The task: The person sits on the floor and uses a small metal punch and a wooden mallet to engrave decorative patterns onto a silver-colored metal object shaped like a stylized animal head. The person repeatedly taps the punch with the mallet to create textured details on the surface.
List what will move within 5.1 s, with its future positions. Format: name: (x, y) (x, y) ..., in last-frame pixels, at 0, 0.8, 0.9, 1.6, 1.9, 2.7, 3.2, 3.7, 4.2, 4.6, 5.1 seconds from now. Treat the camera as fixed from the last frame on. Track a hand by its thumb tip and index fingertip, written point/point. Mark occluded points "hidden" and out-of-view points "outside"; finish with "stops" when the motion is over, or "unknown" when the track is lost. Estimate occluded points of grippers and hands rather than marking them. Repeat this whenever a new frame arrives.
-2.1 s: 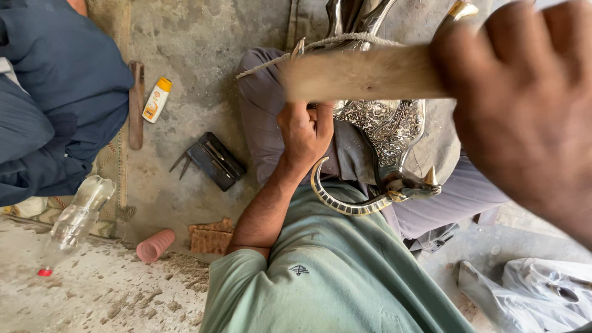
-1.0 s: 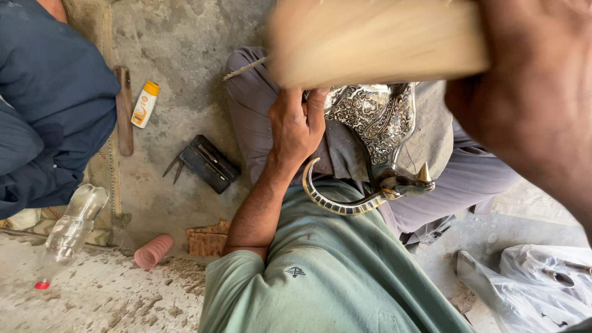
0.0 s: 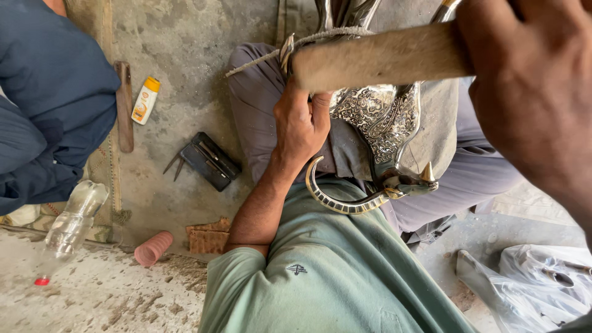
flat wooden mallet: (398, 57) (404, 63) (399, 63) (415, 87) (436, 57) (414, 84) (415, 80) (408, 81) (398, 106) (406, 86) (408, 83)
small metal punch: hidden hidden hidden (273, 85) (326, 85) hidden hidden hidden hidden hidden hidden
left hand: (329, 84)/(321, 69) (324, 90)/(319, 77) (326, 92)/(321, 79) (310, 86)/(289, 71) (342, 85)/(330, 70) (325, 96)/(323, 90) (326, 92)/(325, 75) (330, 93)/(330, 79) (329, 99)/(310, 87) (329, 97)/(322, 81) (329, 98)/(325, 84)
right hand: (484, 40)/(476, 21) (491, 55)/(487, 34) (490, 68)/(487, 42) (501, 92)/(503, 57) (496, 110)/(512, 28) (497, 83)/(475, 55) (503, 96)/(469, 49) (499, 88)/(484, 53) (501, 98)/(498, 75) (475, 90)/(503, 62) (484, 92)/(496, 70)

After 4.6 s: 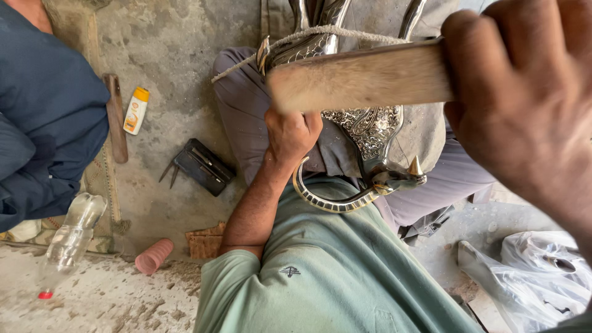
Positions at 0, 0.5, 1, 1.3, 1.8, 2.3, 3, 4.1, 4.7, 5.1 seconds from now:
flat wooden mallet: (379, 78) (383, 74) (379, 89) (451, 99) (531, 139) (479, 127) (464, 123) (472, 84) (429, 68) (468, 61)
small metal punch: hidden hidden hidden (260, 65) (367, 70) (379, 78) (384, 75) (342, 71) (344, 63) (342, 64)
left hand: (315, 94)/(306, 78) (315, 94)/(310, 81) (310, 85)/(298, 63) (282, 72)/(269, 53) (361, 86)/(378, 56) (364, 88)/(383, 64) (367, 88)/(384, 63) (343, 98)/(348, 56) (343, 90)/(343, 51) (338, 93)/(341, 56)
right hand: (449, 76)/(472, 45) (460, 78)/(467, 55) (473, 97)/(477, 88) (453, 130)/(486, 109) (451, 194)/(516, 167) (433, 183)/(512, 148) (427, 183)/(494, 145) (479, 140)/(498, 106) (461, 98)/(461, 54) (464, 101)/(488, 48)

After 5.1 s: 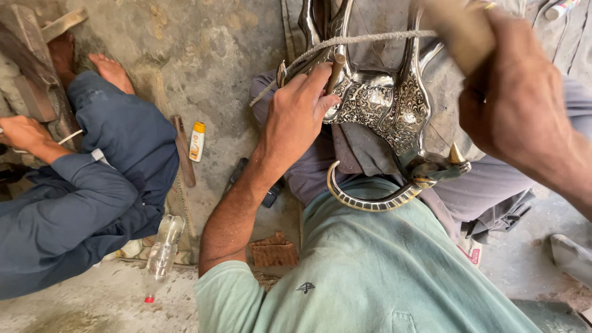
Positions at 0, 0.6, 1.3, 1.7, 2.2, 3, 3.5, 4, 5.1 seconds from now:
flat wooden mallet: (467, 39) (481, 42) (436, 67) (438, 72) (425, 60) (292, 86) (506, 37) outside (296, 9)
small metal punch: (335, 74) (340, 77) (341, 81) (342, 84) (334, 72) (273, 88) (237, 97) (263, 85) (253, 87)
left hand: (339, 101)/(331, 67) (341, 103)/(336, 67) (339, 104)/(337, 72) (332, 95)/(339, 75) (335, 93)/(327, 66) (302, 111)/(293, 109) (256, 95)/(242, 91) (277, 81)/(266, 71) (261, 81)/(264, 81)
right hand: (475, 81)/(487, 19) (463, 89)/(495, 29) (481, 83)/(473, 49) (483, 89)/(471, 55) (481, 74)/(474, 51) (364, 68)/(350, 41) (505, 107)/(535, 76) (433, 4)/outside outside

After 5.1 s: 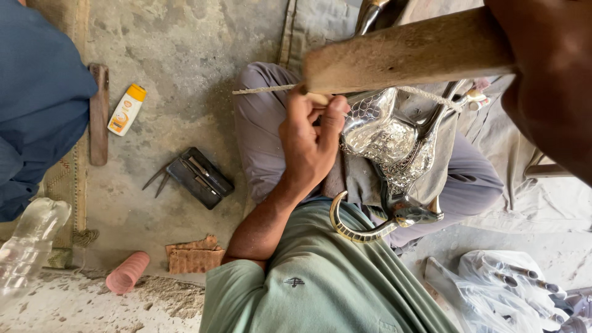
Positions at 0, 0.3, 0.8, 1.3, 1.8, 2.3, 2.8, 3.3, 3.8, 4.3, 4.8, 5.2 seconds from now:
flat wooden mallet: (416, 53) (386, 60) (381, 59) (382, 60) (391, 81) (411, 51) (405, 85) (419, 84) (483, 72) (496, 69) (545, 63) (540, 63)
small metal punch: (319, 99) (330, 110) (325, 106) (326, 109) (330, 107) (334, 105) (335, 106) (335, 107) (336, 109) (361, 108) (368, 107) (369, 105)
left hand: (341, 101)/(332, 97) (349, 108)/(339, 95) (345, 111)/(333, 97) (345, 112)/(339, 98) (345, 111)/(336, 102) (351, 122)/(340, 109) (346, 120)/(338, 104) (351, 122)/(344, 109) (344, 118)/(332, 95) (369, 125)/(367, 94) (372, 124)/(373, 93) (373, 122)/(374, 91)
right hand: (493, 62)/(486, 42) (482, 58)/(465, 33) (477, 70)/(459, 41) (484, 61)/(469, 39) (499, 70)/(474, 36) (509, 87)/(473, 40) (501, 80)/(478, 51) (501, 88)/(494, 64) (517, 90)/(502, 58) (506, 105)/(510, 85) (501, 103)/(506, 91) (510, 90)/(507, 76)

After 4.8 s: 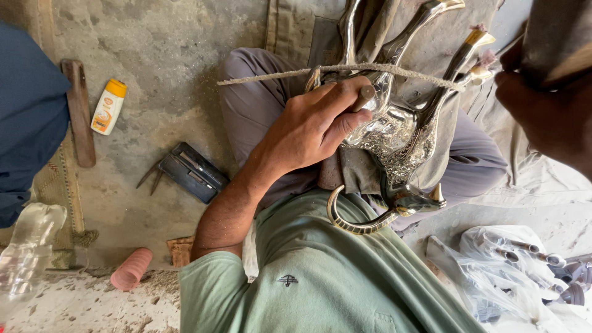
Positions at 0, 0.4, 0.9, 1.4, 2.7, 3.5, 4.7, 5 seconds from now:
flat wooden mallet: (560, 42) (554, 43) (549, 47) (478, 90) (471, 55) (448, 68) (530, 105) (438, 142)
small metal punch: (363, 98) (363, 96) (364, 94) (364, 94) (343, 104) (343, 108) (388, 114) (382, 127)
left hand: (367, 117)/(368, 83) (368, 115)/(368, 80) (368, 117)/(371, 81) (370, 119)/(374, 82) (356, 119)/(350, 93) (356, 123)/(350, 101) (367, 125)/(398, 104) (360, 122)/(396, 113)
right hand: (508, 87)/(515, 74) (519, 73)/(516, 58) (518, 85)/(518, 67) (521, 109)/(523, 88) (506, 64)/(504, 45) (526, 84)/(519, 60) (465, 147)/(487, 135) (462, 172)/(473, 154)

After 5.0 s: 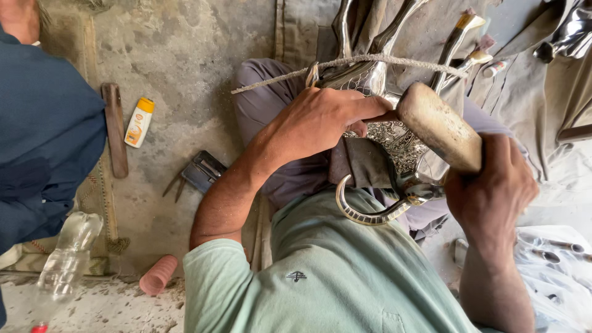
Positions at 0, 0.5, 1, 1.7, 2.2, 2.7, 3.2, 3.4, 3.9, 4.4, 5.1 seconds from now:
flat wooden mallet: (444, 130) (505, 143) (481, 92) (338, 83) (318, 68) (348, 86) (341, 110) (346, 107) (339, 131) (320, 124) (554, 94)
small metal punch: (381, 117) (303, 102) (315, 102) hidden hidden hidden hidden hidden (293, 109) (288, 105) (280, 99)
left hand: (359, 115)/(393, 102) (315, 112)/(308, 96) (335, 114)/(321, 102) (331, 114)/(324, 106) (337, 116)/(330, 107) (337, 120)/(330, 113) (337, 126)/(328, 120) (338, 126)/(329, 121) (326, 130)/(309, 118) (335, 132)/(328, 119) (305, 105)/(289, 85)
right hand: (473, 158)/(482, 138) (461, 182)/(484, 167) (446, 146)/(483, 108) (406, 69)/(421, 62) (401, 72)/(398, 38) (399, 72)/(415, 58) (410, 84)/(416, 74) (415, 85)/(422, 77) (415, 110)/(412, 87) (401, 106)/(396, 88) (492, 143)/(507, 143)

